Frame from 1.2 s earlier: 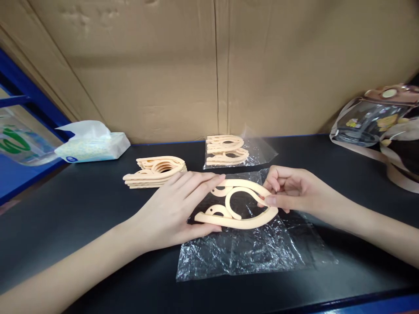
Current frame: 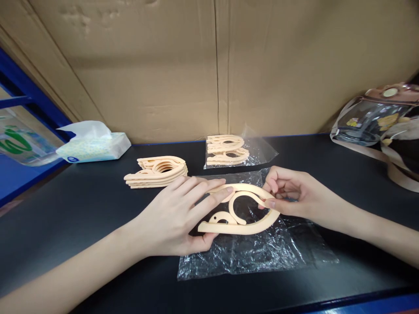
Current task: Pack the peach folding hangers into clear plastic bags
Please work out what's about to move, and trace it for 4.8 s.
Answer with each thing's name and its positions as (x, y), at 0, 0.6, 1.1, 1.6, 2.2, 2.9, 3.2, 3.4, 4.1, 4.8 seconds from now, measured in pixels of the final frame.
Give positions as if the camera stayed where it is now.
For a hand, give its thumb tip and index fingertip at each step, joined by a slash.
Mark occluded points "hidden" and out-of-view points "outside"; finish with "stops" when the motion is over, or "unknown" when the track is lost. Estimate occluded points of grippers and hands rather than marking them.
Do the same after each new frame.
peach folding hanger: (238, 208) (252, 203) (300, 184) (280, 190) (254, 198) (234, 197) (229, 196) (226, 197) stops
clear plastic bag: (249, 235) (249, 235) (249, 235) (247, 226) stops
left hand: (212, 223)/(232, 193) (227, 240)/(231, 179) (205, 211)/(213, 180) (209, 212)/(213, 182) (212, 214)/(214, 181) (214, 213)/(215, 179) (213, 214)/(215, 178) (214, 214)/(215, 178) (201, 204)/(202, 157) (165, 176)/(164, 148)
right hand: (261, 206)/(277, 197) (265, 229)/(244, 182) (313, 195)/(285, 163) (293, 203)/(269, 164) (273, 215)/(252, 172) (259, 201)/(249, 167) (256, 199)/(246, 171) (254, 198)/(246, 171) (264, 188)/(254, 170) (269, 180)/(262, 165)

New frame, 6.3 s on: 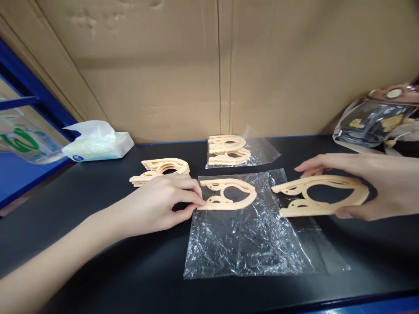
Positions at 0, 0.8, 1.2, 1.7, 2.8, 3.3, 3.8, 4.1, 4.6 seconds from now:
peach folding hanger: (321, 195) (288, 224) (277, 228) (251, 235) (230, 238) stops
peach folding hanger: (163, 168) (163, 168) (163, 168) (163, 168) (163, 168) (163, 169) (177, 167) (236, 203) (241, 208)
left hand: (196, 204)/(206, 210) (199, 207)/(206, 212) (200, 206)/(207, 211) (200, 209)/(206, 212) (196, 201)/(201, 195) (155, 176)/(161, 153) (175, 182)/(177, 151) (221, 219)/(229, 179) (226, 233)/(232, 183)
right hand: (322, 185)/(302, 161) (310, 239)/(271, 202) (307, 241)/(272, 195) (291, 237)/(257, 202) (276, 210)/(255, 184) (276, 198)/(260, 180) (275, 192)/(264, 174) (268, 213)/(255, 179) (263, 205)/(251, 176)

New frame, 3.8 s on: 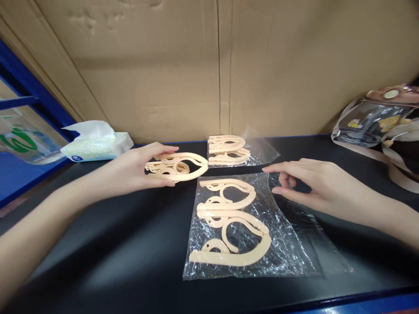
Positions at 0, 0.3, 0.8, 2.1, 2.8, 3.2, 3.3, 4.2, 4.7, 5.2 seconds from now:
peach folding hanger: (178, 167) (238, 202) (243, 207) (249, 207) (309, 190) (296, 191) (297, 190) (292, 195) (265, 196) (239, 195)
left hand: (176, 182)/(178, 151) (222, 218)/(230, 179) (227, 232)/(233, 183) (233, 234)/(242, 180) (196, 189)/(207, 187) (197, 189)/(206, 187) (197, 189)/(206, 187) (196, 188)/(206, 186) (196, 188)/(206, 187) (197, 182)/(199, 185)
right hand: (275, 191)/(264, 174) (268, 212)/(256, 179) (264, 205)/(252, 176) (261, 234)/(244, 187) (324, 196)/(286, 159) (310, 198)/(275, 164) (309, 196)/(277, 163) (302, 206)/(275, 169) (280, 217)/(258, 177) (259, 209)/(249, 170)

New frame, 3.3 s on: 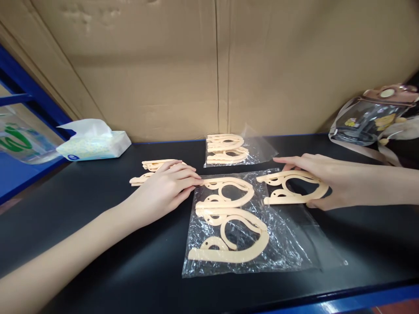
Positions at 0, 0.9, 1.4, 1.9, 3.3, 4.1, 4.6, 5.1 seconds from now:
peach folding hanger: (294, 188) (289, 192) (262, 194) (237, 193) (225, 190) stops
peach folding hanger: (151, 168) (151, 168) (151, 168) (151, 168) (151, 168) (151, 168) (163, 171) (163, 164)
left hand: (195, 187)/(204, 185) (194, 187)/(205, 185) (194, 186)/(204, 185) (195, 181)/(197, 184) (199, 179)/(200, 180) (190, 182)/(190, 163) (160, 182)/(166, 155) (162, 173)/(165, 153)
right hand: (306, 194)/(274, 161) (299, 203)/(273, 167) (278, 214)/(255, 175) (257, 207)/(247, 168) (248, 199)/(243, 170) (251, 196)/(244, 168) (266, 184)/(252, 163) (287, 162)/(267, 152)

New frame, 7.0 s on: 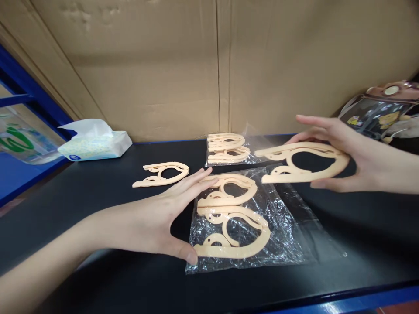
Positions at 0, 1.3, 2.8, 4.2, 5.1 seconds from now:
peach folding hanger: (303, 163) (267, 217) (233, 228) stops
peach folding hanger: (162, 174) (162, 174) (162, 174) (165, 175) (232, 203)
right hand: (306, 180)/(291, 126) (291, 238)/(251, 186) (273, 234)/(241, 186) (277, 192)/(257, 163) (264, 225)/(245, 196)

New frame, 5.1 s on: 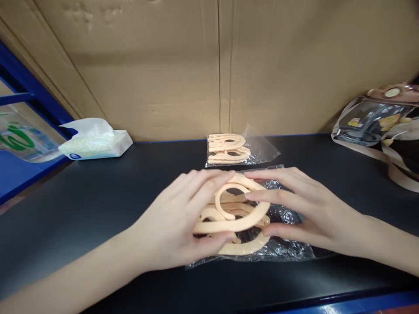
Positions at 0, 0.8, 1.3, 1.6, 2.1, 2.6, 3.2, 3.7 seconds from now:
peach folding hanger: (232, 203) (241, 196) (269, 191) (322, 174) (288, 197) (262, 200) (239, 201) (232, 200)
clear plastic bag: (253, 229) (253, 229) (253, 229) (252, 218) (253, 218) (252, 219) stops
left hand: (228, 229)/(235, 176) (220, 219)/(227, 175) (233, 234)/(232, 169) (220, 231)/(224, 174) (223, 237)/(228, 179) (221, 230)/(228, 180) (221, 222)/(228, 180) (223, 222)/(227, 181)
right hand: (264, 226)/(246, 197) (269, 218)/(264, 197) (273, 215)/(257, 163) (326, 189)/(298, 149) (293, 217)/(265, 160) (286, 213)/(260, 161) (271, 206)/(251, 168) (264, 200)/(248, 172)

